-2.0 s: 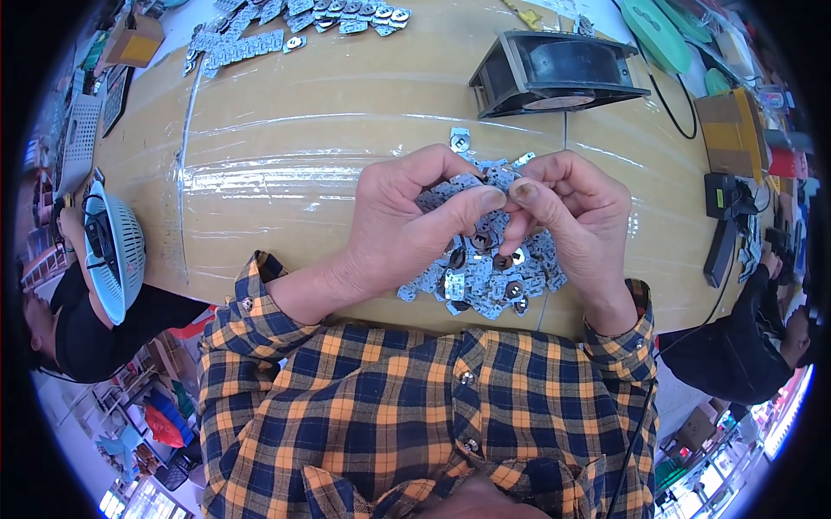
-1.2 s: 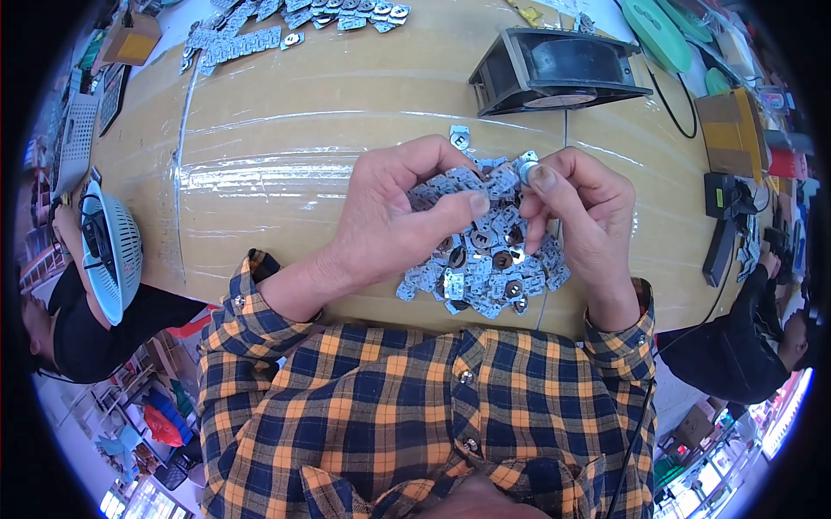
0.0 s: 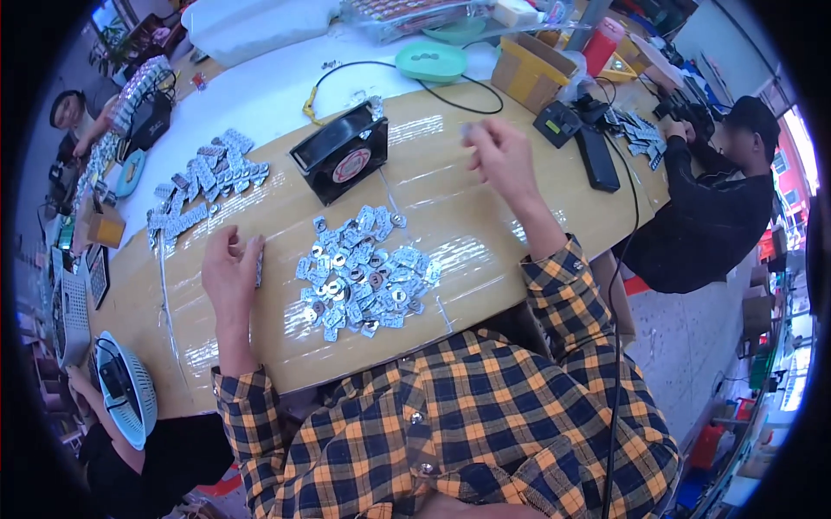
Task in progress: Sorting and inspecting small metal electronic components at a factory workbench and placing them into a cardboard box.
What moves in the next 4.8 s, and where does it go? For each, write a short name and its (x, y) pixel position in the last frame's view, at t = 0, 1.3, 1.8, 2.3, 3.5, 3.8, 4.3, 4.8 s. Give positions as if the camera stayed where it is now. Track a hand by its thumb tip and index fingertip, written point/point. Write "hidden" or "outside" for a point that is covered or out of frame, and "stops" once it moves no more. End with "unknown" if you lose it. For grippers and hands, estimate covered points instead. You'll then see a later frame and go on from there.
silver coin cell battery: (467, 131) hidden hidden hidden (545, 210) (476, 239) (454, 228) (436, 228)
cardboard box with yellow tape: (531, 73) (521, 72) (497, 149) (520, 170) (502, 143) stops
small circuit board with battery holder: hidden hidden hidden hidden (493, 216) (465, 244) (432, 239) (417, 238)
left hand: (255, 240)/(243, 234) outside (423, 16)/(416, 20) (491, 159)/(496, 158) (479, 206)/(496, 180) (449, 254)/(451, 215) (413, 239)/(423, 225) (395, 236)/(406, 229)
right hand: (466, 134)/(464, 144) (549, 92)/(555, 93) (537, 192)/(539, 180) (531, 206)/(539, 205) (539, 212)/(546, 201) (482, 237)/(473, 240) (463, 224)/(455, 236) (448, 222)/(436, 231)

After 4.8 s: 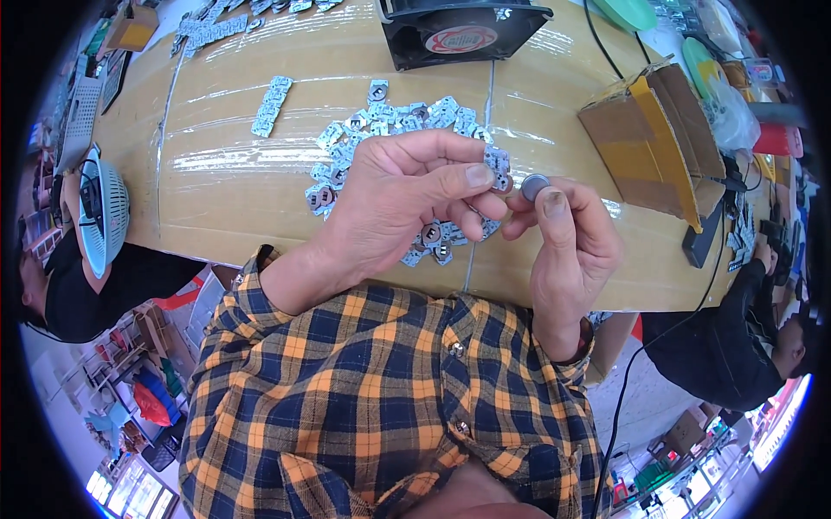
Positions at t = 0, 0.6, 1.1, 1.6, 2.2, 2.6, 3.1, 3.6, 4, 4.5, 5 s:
silver coin cell battery: (535, 188) (535, 201) (538, 220) (541, 216) (633, 246) (626, 250) (627, 254) (627, 257) (627, 249) stops
cardboard box with yellow tape: (652, 143) (652, 143) (652, 143) (652, 143) (652, 143) (674, 202) (653, 189) (668, 181) (657, 158) (663, 163) (664, 157)
small circuit board with battery holder: (497, 169) (506, 204) (508, 234) (531, 259) (642, 257) stops
left hand: (480, 167)/(497, 162) (474, 204)/(503, 169) (470, 255)/(483, 256) (516, 278)/(533, 282) (619, 230)/(657, 228) (676, 172)/(687, 174) (631, 143)/(632, 140) (674, 153)/(673, 146) (599, 127)/(591, 127) (581, 130)/(577, 115) (594, 141)/(582, 122)
right hand: (556, 194)/(531, 189) (547, 207)/(533, 202) (539, 226)/(535, 215) (549, 226)/(547, 219) (630, 248)/(622, 246) (627, 251)/(629, 251) stops

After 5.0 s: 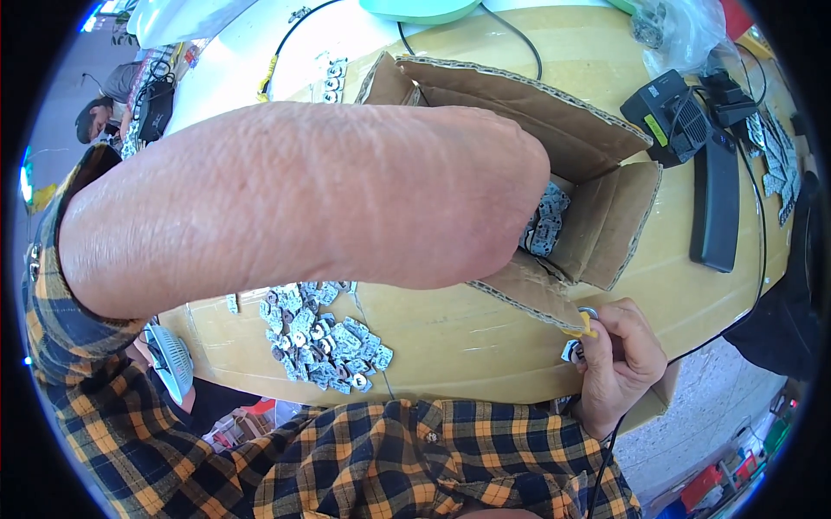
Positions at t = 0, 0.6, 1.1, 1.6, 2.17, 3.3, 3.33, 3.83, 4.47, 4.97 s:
silver coin cell battery: (587, 314) (589, 290) (559, 297) (438, 357) (434, 364) (426, 377) (427, 376) (429, 369) (434, 355) (441, 349)
cardboard box with yellow tape: (545, 201) (508, 191) stops
small circuit board with battery holder: hidden (413, 346) (396, 348) (390, 356) (404, 370) (398, 385) (397, 383) (394, 377) (417, 366) (422, 350)
left hand: (437, 239)/(423, 217) (401, 356)/(398, 306) (381, 354)/(389, 329) (383, 363)/(385, 339) (399, 388)/(391, 369) (386, 375)/(400, 368) (385, 374)/(398, 369) (382, 367)/(394, 361) (397, 359)/(409, 362) (409, 377)/(404, 342)
right hand: (580, 324)/(589, 322) (586, 301)/(587, 300) (559, 310)/(562, 310) (442, 364)/(448, 362) (434, 369)/(442, 371) (428, 385)/(441, 377) (430, 383)/(442, 377) (432, 371)/(437, 377) (437, 355)/(435, 364) (447, 344)/(443, 356)

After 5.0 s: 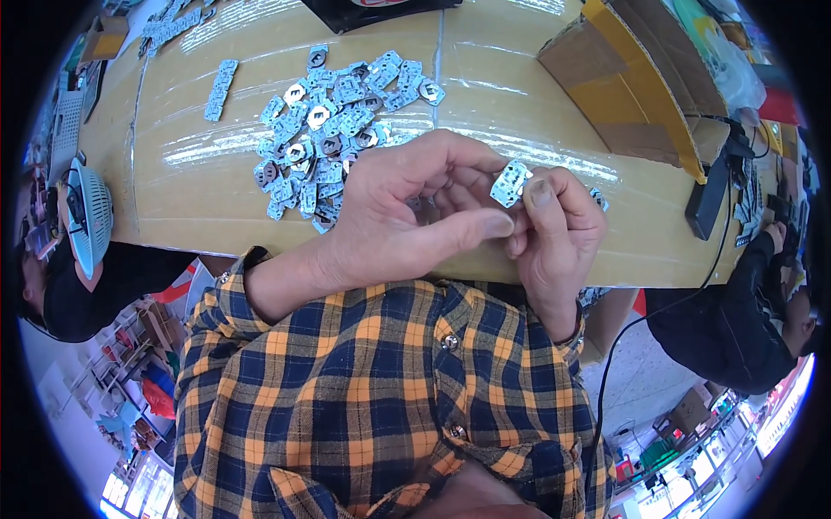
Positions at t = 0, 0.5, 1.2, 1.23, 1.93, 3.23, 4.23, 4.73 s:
silver coin cell battery: (526, 189) (514, 197) (496, 209) (495, 210) (501, 209) (553, 211) (653, 205) hidden
small circuit board with battery holder: (510, 183) (494, 192) (489, 196) (489, 196) (493, 194) (480, 183) (552, 203) (575, 211)
left hand: (490, 210)/(499, 166) (485, 204)/(496, 163) (478, 226)/(494, 157) (478, 225)/(494, 156) (477, 217)/(492, 151) (451, 136)/(495, 181) (561, 217)/(600, 185) (561, 13)/outside
right hand: (539, 184)/(521, 199) (506, 212)/(516, 194) unknown

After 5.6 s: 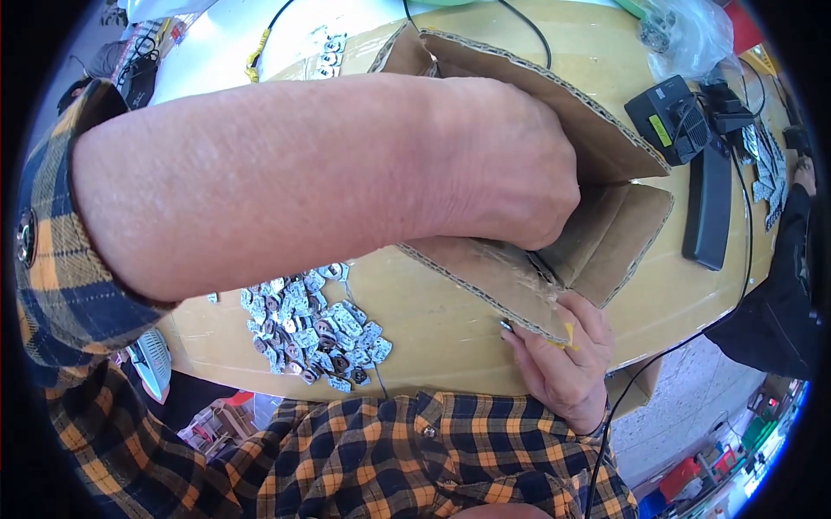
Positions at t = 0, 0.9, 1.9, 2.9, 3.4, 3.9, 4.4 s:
cardboard box with yellow tape: (545, 234) (545, 234) (545, 234) (552, 186) (542, 184) (529, 182) (529, 182)
small circuit board with battery holder: (508, 327) (508, 327) (508, 327) (508, 327) (545, 326) hidden hidden
left hand: (478, 193)/(475, 197) (485, 187)/(492, 185) (505, 206)/(516, 200) (511, 168)/(518, 164) (526, 248)/(546, 225) (543, 325)/(548, 306) (587, 437)/(523, 445)
right hand: (516, 338)/(521, 325) (525, 342)/(530, 325) (510, 320)/(521, 308) (538, 333)/(546, 326) (601, 317)/(595, 319) (650, 293)/(641, 290) (648, 290)/(639, 286)

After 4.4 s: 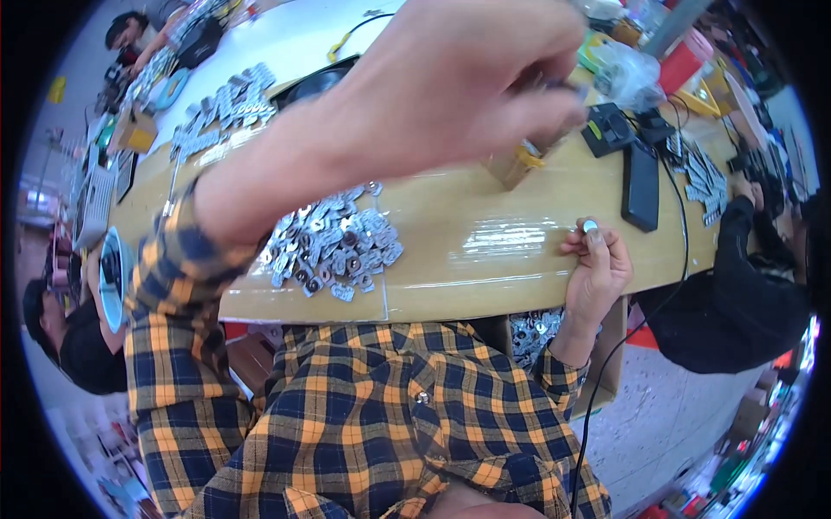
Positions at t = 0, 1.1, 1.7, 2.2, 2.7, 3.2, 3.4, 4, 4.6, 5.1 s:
strip of small circuit boards: (236, 200) (236, 200) (236, 200) (262, 198) (312, 198) (317, 211) (309, 203) (287, 190) (292, 198) (298, 198)
silver coin cell battery: (590, 227) (362, 239) (317, 214) (327, 188) (341, 202) hidden hidden hidden hidden hidden
left hand: (549, 128)/(524, 109) (344, 255)/(353, 249) (283, 224)/(272, 214) (268, 204)/(259, 185) (307, 212)/(300, 184) (313, 221)/(307, 187) (309, 212)/(309, 190) (297, 197)/(311, 187) (307, 203)/(307, 180) (310, 205)/(310, 179)
right hand: (595, 231)/(588, 229) (365, 240)/(373, 247) (316, 218)/(321, 211) (328, 187)/(333, 187) (342, 200)/(354, 205) (343, 198)/(345, 210) (343, 191)/(347, 204) (341, 175)/(344, 198) (335, 186)/(343, 206) (341, 185)/(352, 202)

